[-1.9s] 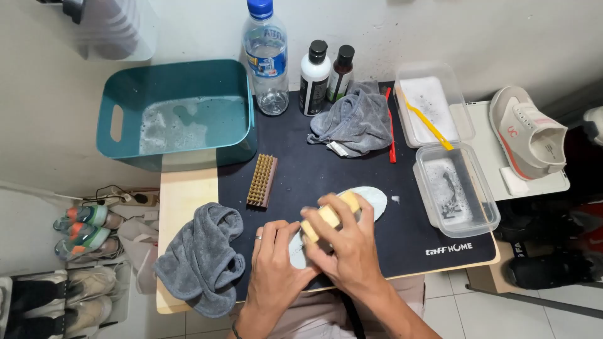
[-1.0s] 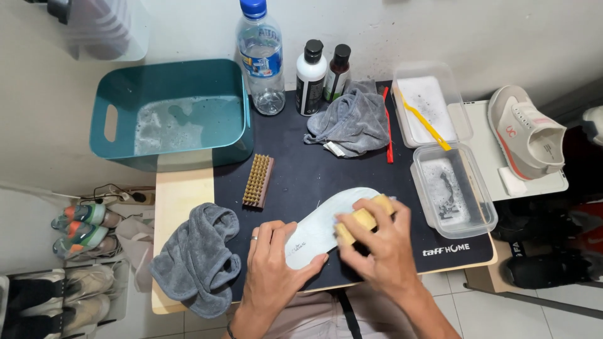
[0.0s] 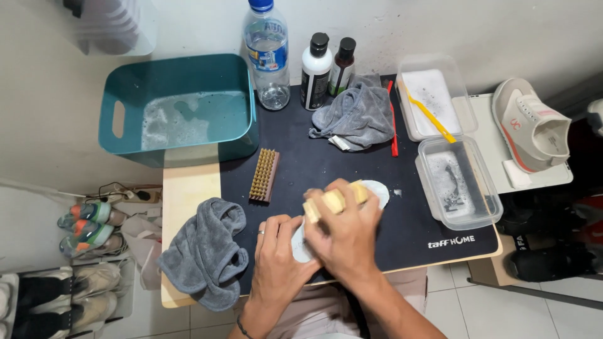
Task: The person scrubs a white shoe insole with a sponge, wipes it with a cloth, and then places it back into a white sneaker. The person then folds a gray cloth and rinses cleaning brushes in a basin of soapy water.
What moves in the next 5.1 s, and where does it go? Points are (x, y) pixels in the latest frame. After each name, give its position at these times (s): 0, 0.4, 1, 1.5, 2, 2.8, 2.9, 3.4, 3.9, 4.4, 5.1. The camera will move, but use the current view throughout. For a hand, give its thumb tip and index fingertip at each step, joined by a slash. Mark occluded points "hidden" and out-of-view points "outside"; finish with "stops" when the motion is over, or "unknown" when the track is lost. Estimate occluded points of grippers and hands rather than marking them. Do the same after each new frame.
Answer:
white shoe insole: (337, 214) (326, 219) (334, 214) (333, 215) (332, 215) (331, 214) (331, 215) (331, 215) (332, 215) (326, 219) (331, 215)
wooden brush with blue bristles: (334, 201) (360, 199) (381, 194) (375, 213) (339, 218) (336, 218) (376, 194) (364, 220) (341, 226) (348, 198) (363, 212)
right hand: (311, 218)/(306, 198) (337, 207)/(332, 195) (356, 201)/(354, 189) (350, 223)/(347, 210) (317, 233)/(312, 219) (313, 236)/(310, 219) (349, 200)/(348, 188) (339, 232)/(336, 220) (318, 239)/(313, 227) (323, 208)/(319, 193) (340, 224)/(334, 211)

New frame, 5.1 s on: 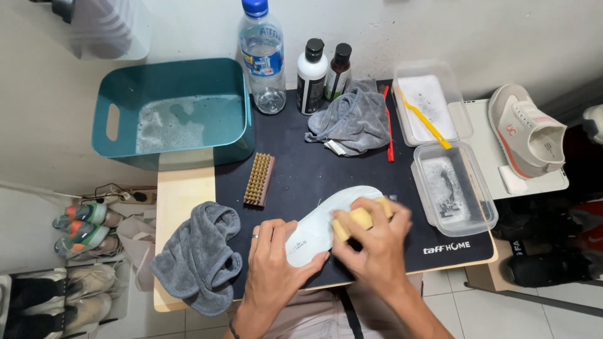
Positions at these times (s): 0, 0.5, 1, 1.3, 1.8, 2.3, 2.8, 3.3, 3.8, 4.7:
wooden brush with blue bristles: (361, 218) (335, 230) (338, 205) (336, 213) (365, 194) (349, 215) (341, 208) (369, 197) (326, 222) (319, 228)
left hand: (323, 252)/(294, 226) (324, 247)/(295, 224) (315, 250)/(295, 225) (314, 250)/(295, 226) (323, 250)/(293, 224) (317, 247)/(294, 225) (315, 250)/(292, 224) (322, 252)/(293, 226) (311, 244)/(295, 225) (305, 243)/(293, 224)
right hand: (337, 228)/(332, 216) (311, 245)/(307, 233) (312, 217)/(307, 204) (311, 225)/(305, 213) (338, 201)/(333, 188) (323, 229)/(319, 213) (315, 221)/(308, 208) (342, 204)/(338, 191) (303, 243)/(297, 229) (298, 251)/(291, 232)

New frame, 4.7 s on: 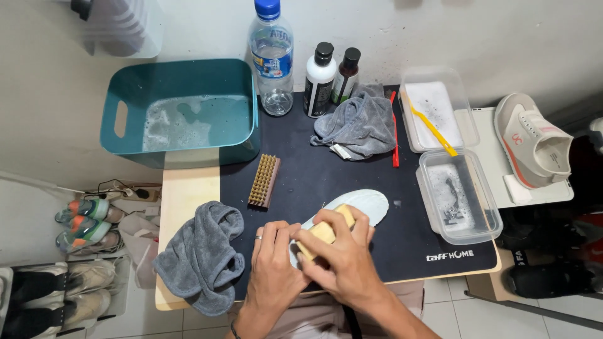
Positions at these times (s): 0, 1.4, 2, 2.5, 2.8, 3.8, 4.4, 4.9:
white shoe insole: (339, 218) (333, 223) (333, 224) (340, 223) (330, 227) stops
wooden brush with blue bristles: (324, 232) (350, 215) (373, 198) (447, 156) (479, 84) (419, 101) (432, 104) (432, 104)
gray microfiber cloth: (201, 257) (201, 257) (201, 257) (201, 257) (201, 257) (201, 257) (196, 242) (234, 277)
left hand: (309, 247)/(297, 227) (319, 253)/(298, 226) (328, 255)/(298, 228) (334, 235)/(307, 205) (345, 199)/(323, 172) (311, 187)/(306, 170) (204, 249)/(202, 249) (189, 269)/(197, 251)
right hand: (302, 254)/(295, 235) (323, 228)/(318, 214) (354, 208)/(352, 185) (478, 151)/(455, 150) (492, 76)/(495, 64) (402, 104)/(407, 91) (272, 237)/(255, 236) (229, 283)/(224, 219)

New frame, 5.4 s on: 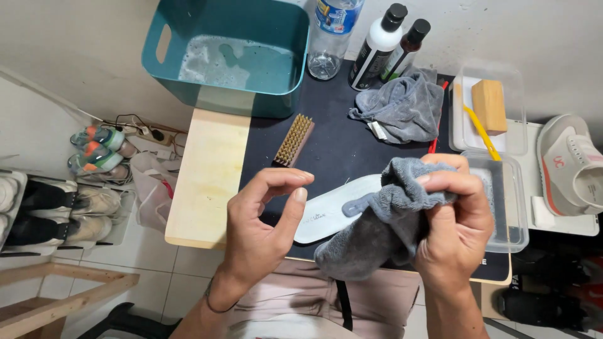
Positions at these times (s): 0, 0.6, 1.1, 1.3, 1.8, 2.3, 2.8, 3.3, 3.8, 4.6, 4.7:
white shoe insole: (344, 205) (352, 206) (342, 207) (347, 208) (350, 204) (338, 171) (357, 178) (351, 168) (348, 171) stops
gray microfiber cloth: (391, 217) (351, 216) (404, 206) (410, 207) (425, 225) (379, 224) (394, 159) (365, 216) (397, 209) (368, 203) (365, 207)
left hand: (301, 191)/(306, 184) (310, 206)/(304, 207) (311, 208)/(304, 209) (338, 232)/(302, 208) (332, 235)/(305, 200) (321, 175)/(310, 126) (346, 117)/(391, 124) (334, 111)/(375, 113) (328, 106)/(376, 110) (331, 105)/(381, 128) (329, 109)/(377, 127)
right hand: (433, 189)/(425, 188) (325, 210)/(329, 200) (383, 188)/(387, 181) (395, 184)/(402, 181) (400, 211)/(415, 205) (368, 203)/(368, 191) (371, 139)/(372, 119) (350, 200)/(343, 190) (391, 182)/(382, 167) (344, 184)/(339, 176) (339, 200)/(332, 191)

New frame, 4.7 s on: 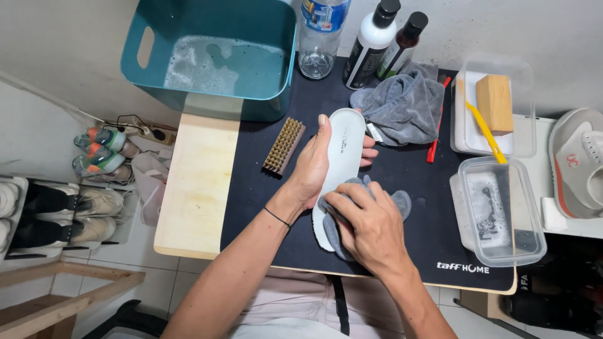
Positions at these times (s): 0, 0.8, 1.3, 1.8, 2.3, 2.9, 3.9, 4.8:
white shoe insole: (340, 177) (340, 176) (338, 176) (339, 178) (337, 179) (331, 178) (276, 197) (267, 229)
gray microfiber cloth: (360, 217) (373, 231) (352, 221) (368, 271) (365, 231) (382, 248) (344, 244) (371, 174)
left hand: (320, 113)/(372, 131) (316, 114)/(364, 113) (318, 111)/(363, 113) (315, 111)/(359, 109) (316, 113)/(360, 115) (298, 106)/(349, 103) (271, 131)/(296, 136) (290, 184)/(303, 190)
right hand: (333, 209)/(325, 200) (364, 209)/(358, 198) (321, 215)/(318, 206) (338, 270)/(334, 267) (344, 223)/(334, 210) (378, 223)/(367, 215) (341, 220)/(341, 223) (340, 213)/(324, 208)

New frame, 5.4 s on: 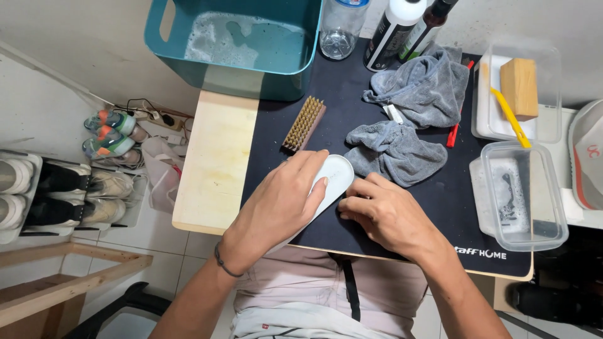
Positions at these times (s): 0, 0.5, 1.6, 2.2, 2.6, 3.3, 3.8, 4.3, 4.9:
white shoe insole: (303, 201) (294, 207) (294, 207) (294, 207) (299, 208) (396, 163) (386, 149) (373, 151) (306, 189)
left hand: (326, 178)/(329, 155) (311, 169)/(324, 150) (238, 51)/(240, 30) (302, 151)/(300, 142) (318, 215)/(299, 188) (342, 170)/(336, 158) (322, 106)/(329, 108) (393, 166)/(394, 164) (312, 192)/(323, 201)
right hand: (344, 212)/(352, 215) (341, 207)/(352, 208) (276, 32)/(288, 34) (383, 107)/(373, 101) (380, 170)/(372, 159) (473, 158)/(465, 155) (464, 183)/(446, 188) (451, 181)/(442, 167) (382, 176)/(399, 124)

